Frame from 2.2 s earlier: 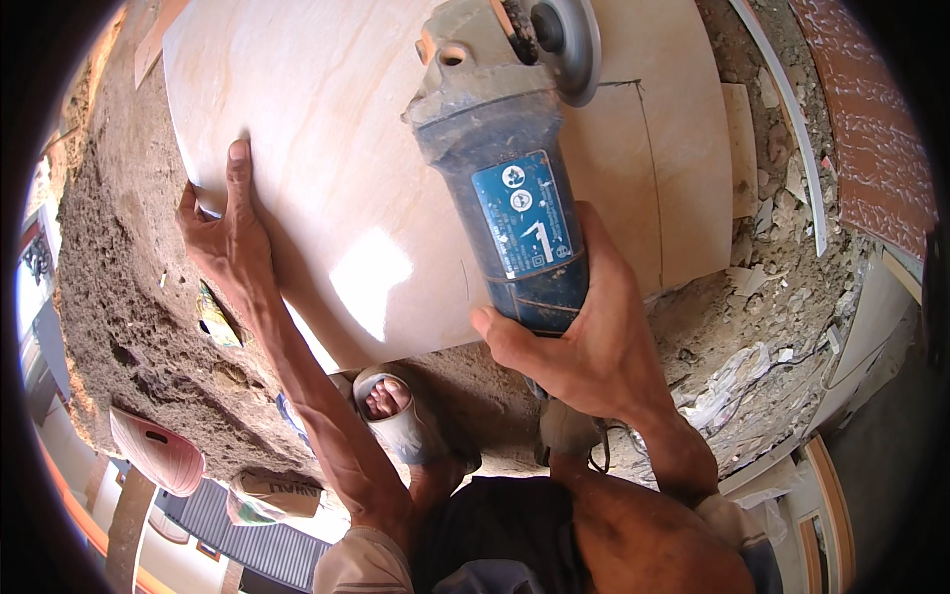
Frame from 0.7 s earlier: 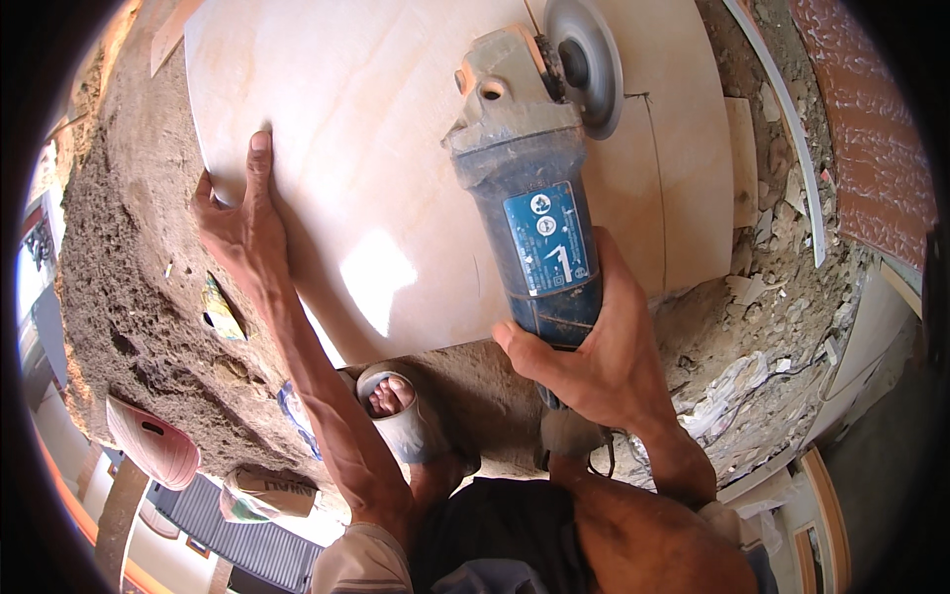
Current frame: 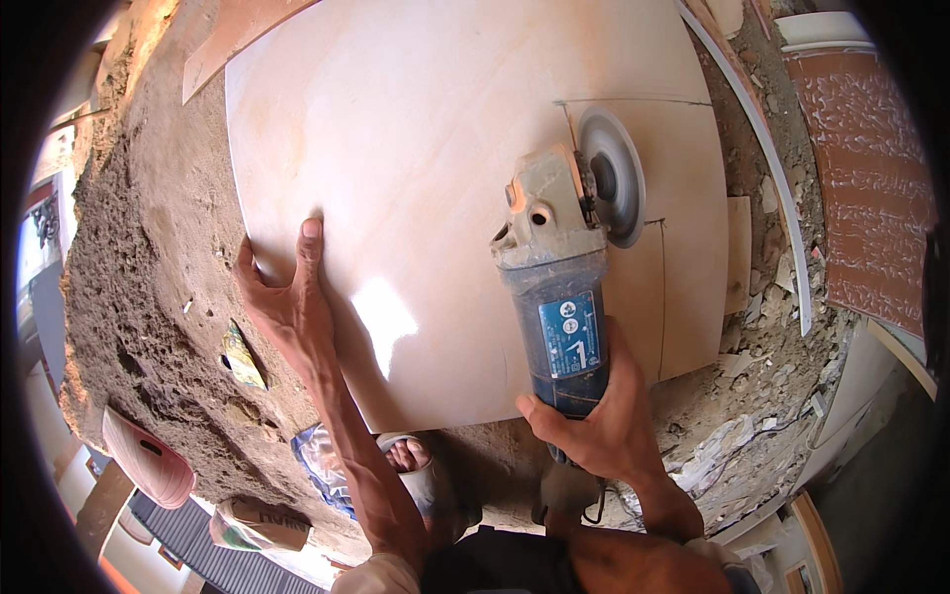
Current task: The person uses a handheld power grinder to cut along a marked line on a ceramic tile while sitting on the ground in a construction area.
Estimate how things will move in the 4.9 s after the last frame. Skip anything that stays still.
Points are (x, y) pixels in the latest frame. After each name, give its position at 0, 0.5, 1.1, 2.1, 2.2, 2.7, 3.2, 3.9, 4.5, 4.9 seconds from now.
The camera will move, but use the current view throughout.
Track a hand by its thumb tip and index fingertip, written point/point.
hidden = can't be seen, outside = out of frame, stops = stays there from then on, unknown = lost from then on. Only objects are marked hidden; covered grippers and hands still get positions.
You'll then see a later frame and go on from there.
blue angle grinder: (561, 275) (562, 265) (561, 259) (559, 252) (558, 250) (558, 248) (558, 245) (556, 239) (552, 245) (549, 248)
right hand: (526, 403)/(559, 335) (523, 389)/(557, 323) (521, 383)/(556, 318) (517, 377)/(551, 310) (516, 376)/(551, 308) (516, 373)/(551, 312) (516, 370)/(550, 307) (515, 366)/(549, 301) unknown

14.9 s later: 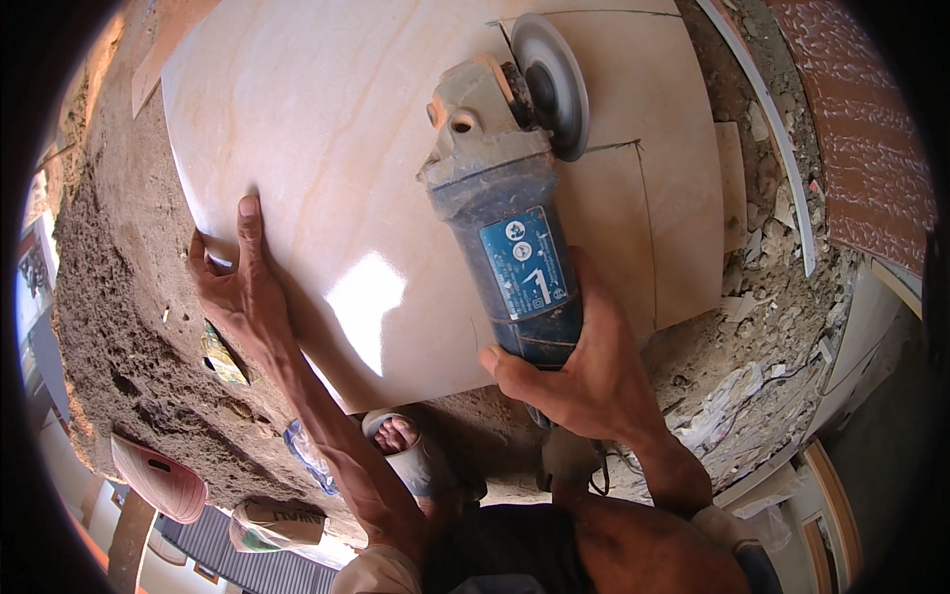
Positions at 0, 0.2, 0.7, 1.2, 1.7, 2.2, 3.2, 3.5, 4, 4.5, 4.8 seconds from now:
blue angle grinder: (505, 181) (506, 183) (507, 186) (507, 190) (512, 191) (507, 191) (614, 275) (654, 277) (790, 203) (662, 209) (599, 205)
large cream marbled ceramic tile: (411, 107) (411, 107) (411, 107) (411, 107) (411, 107) (411, 107) (430, 122) (431, 122) (411, 123) (394, 105) (401, 107)
left hand: (252, 198)/(204, 239) (254, 196)/(204, 241) (253, 195)/(204, 239) (252, 197)/(210, 237) (261, 192)/(212, 234) (256, 197)/(208, 238) (247, 193)/(211, 232) (224, 217)/(244, 238) (217, 192)/(238, 185) (204, 212)/(216, 201) (202, 215)/(211, 224)
right hand: (490, 359)/(521, 273) (491, 359)/(523, 273) (492, 362)/(521, 276) (493, 365)/(522, 281) (497, 362)/(528, 282) (494, 360)/(524, 279) (590, 422)/(623, 342) (618, 428)/(652, 346) (701, 383)/(730, 270) (620, 402)/(658, 311) (592, 377)/(620, 298)

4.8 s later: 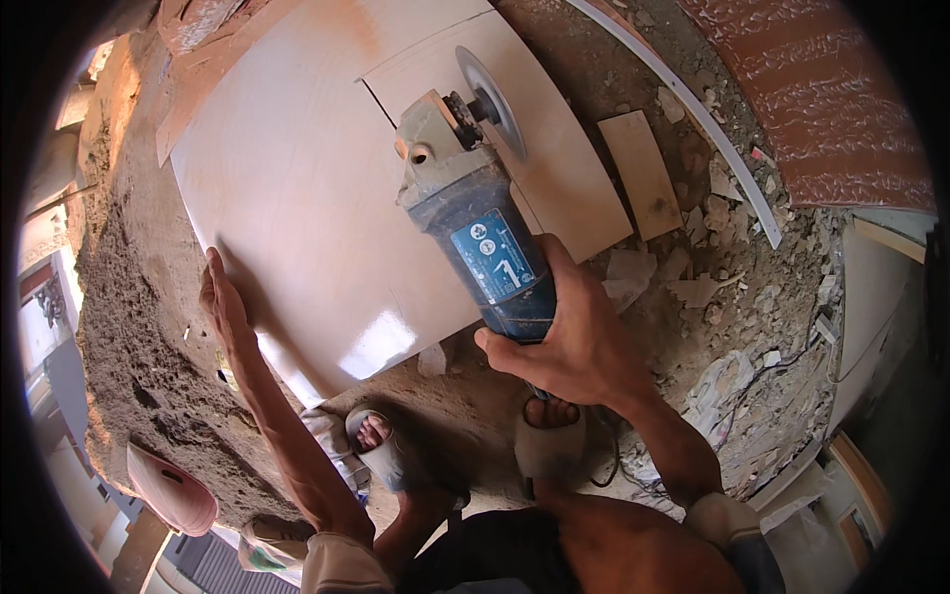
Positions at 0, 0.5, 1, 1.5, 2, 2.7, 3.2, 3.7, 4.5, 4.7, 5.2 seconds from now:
large cream marbled ceramic tile: (365, 156) (365, 171) (365, 171) (365, 164) (364, 178) (374, 185) stops
left hand: (215, 246)/(224, 257) (336, 217)/(333, 213) (420, 244)/(420, 221) (275, 301)/(275, 323) (260, 307)/(262, 323) stops

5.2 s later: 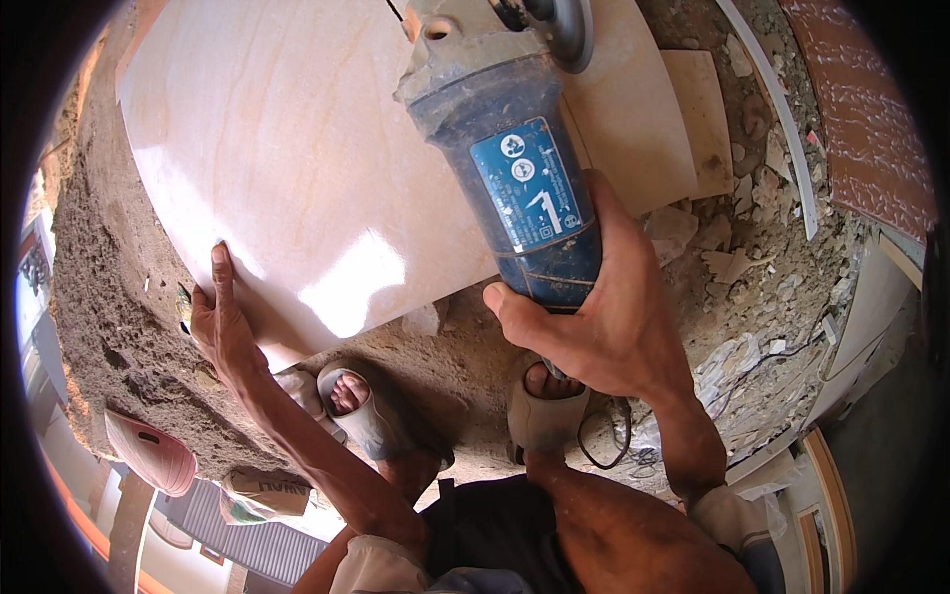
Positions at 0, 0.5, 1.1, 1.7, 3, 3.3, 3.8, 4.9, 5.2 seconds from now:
blue angle grinder: (499, 110) (500, 114) (503, 122) (508, 133) (518, 152) (523, 163) (527, 173) (538, 196) (540, 202)
right hand: (498, 293)/(532, 212) (501, 297)/(537, 215) (507, 305)/(542, 222) (514, 315)/(547, 233) (522, 328)/(556, 248) (527, 337)/(558, 250) (530, 343)/(562, 258) (537, 359)/(565, 269) (542, 364)/(568, 273)

